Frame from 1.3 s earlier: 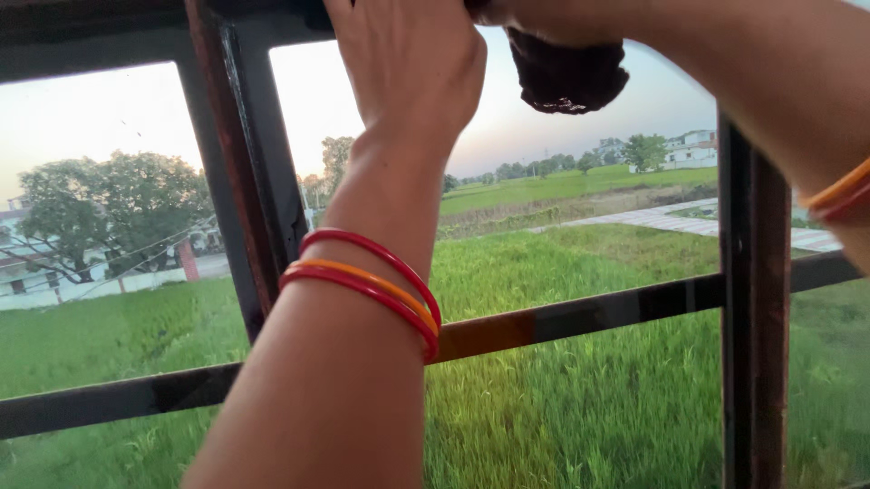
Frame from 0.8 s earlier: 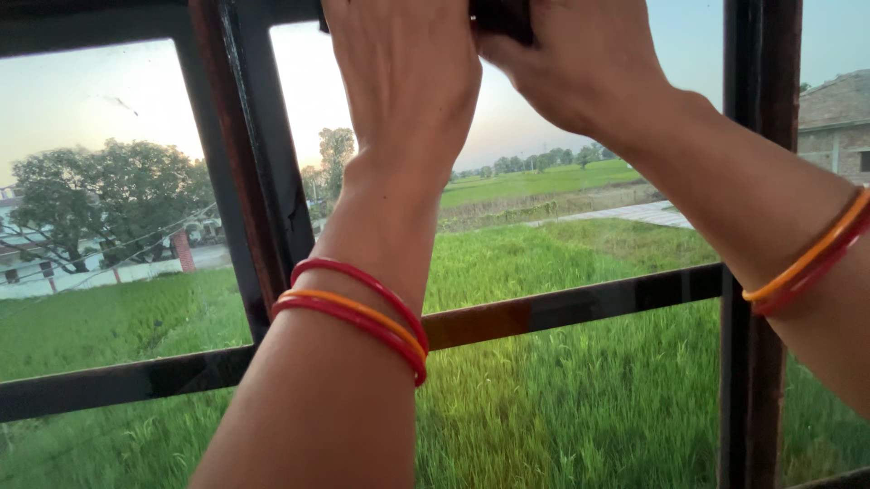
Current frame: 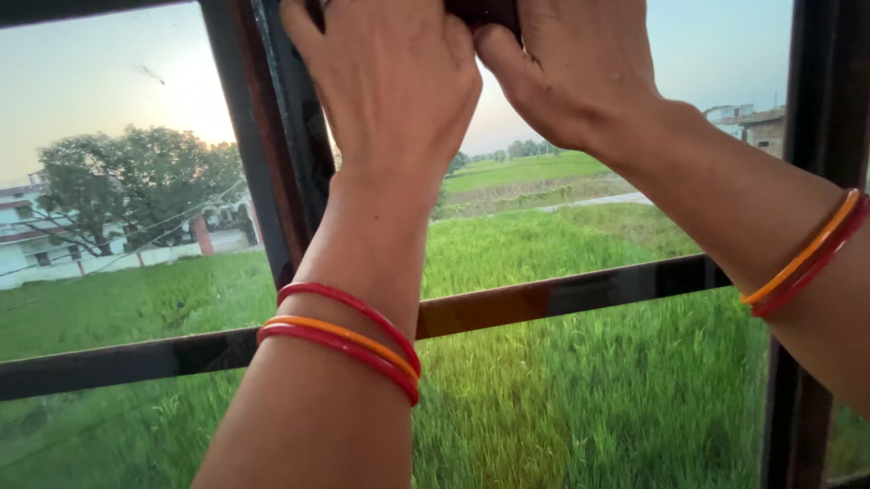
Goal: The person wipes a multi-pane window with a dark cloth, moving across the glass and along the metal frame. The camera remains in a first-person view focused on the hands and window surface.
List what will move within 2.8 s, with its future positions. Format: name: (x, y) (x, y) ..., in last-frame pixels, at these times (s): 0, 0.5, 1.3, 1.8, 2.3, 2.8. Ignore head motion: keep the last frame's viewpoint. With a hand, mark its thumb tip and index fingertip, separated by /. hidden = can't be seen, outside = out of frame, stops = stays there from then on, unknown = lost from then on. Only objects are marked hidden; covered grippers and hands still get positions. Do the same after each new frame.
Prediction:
dark maroon cloth: (483, 11) (431, 17) (437, 36) (437, 22) outside outside
right hand: (484, 33)/(494, 22) (463, 12)/(475, 24) (479, 67)/outside (529, 52)/outside (598, 18)/outside (696, 34)/outside

